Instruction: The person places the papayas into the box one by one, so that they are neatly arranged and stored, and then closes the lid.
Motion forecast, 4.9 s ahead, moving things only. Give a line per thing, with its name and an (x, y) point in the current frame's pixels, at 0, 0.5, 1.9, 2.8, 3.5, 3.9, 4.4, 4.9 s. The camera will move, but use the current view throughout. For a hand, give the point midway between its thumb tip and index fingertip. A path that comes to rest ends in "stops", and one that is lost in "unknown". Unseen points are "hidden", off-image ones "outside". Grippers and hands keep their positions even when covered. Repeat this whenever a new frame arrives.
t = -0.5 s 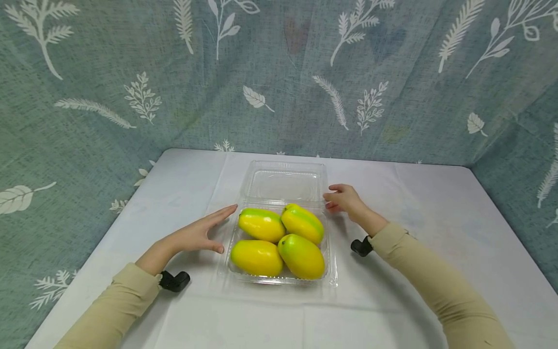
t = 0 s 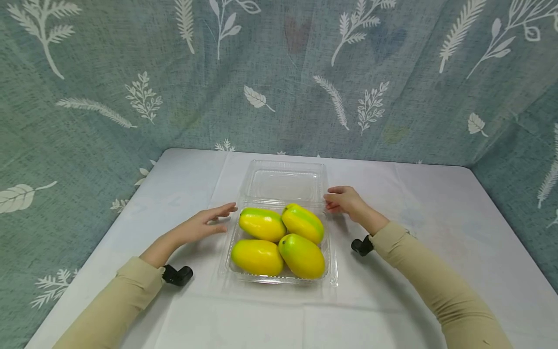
clear plastic clamshell box: (282, 226) (282, 226) (286, 218) (285, 222) (285, 231) (284, 234) stops
left hand: (223, 214) (226, 192) (234, 173) (225, 164) (211, 193) (212, 222) (215, 249) (218, 261)
right hand: (315, 193) (315, 193) (323, 181) (334, 164) (342, 199) (338, 231) (334, 257) (332, 267)

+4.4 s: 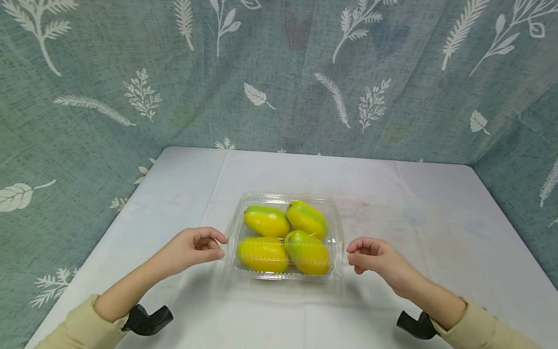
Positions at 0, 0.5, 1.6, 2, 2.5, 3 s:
left hand: (215, 248) (218, 261) (224, 273) stops
right hand: (336, 257) (334, 267) (324, 282) stops

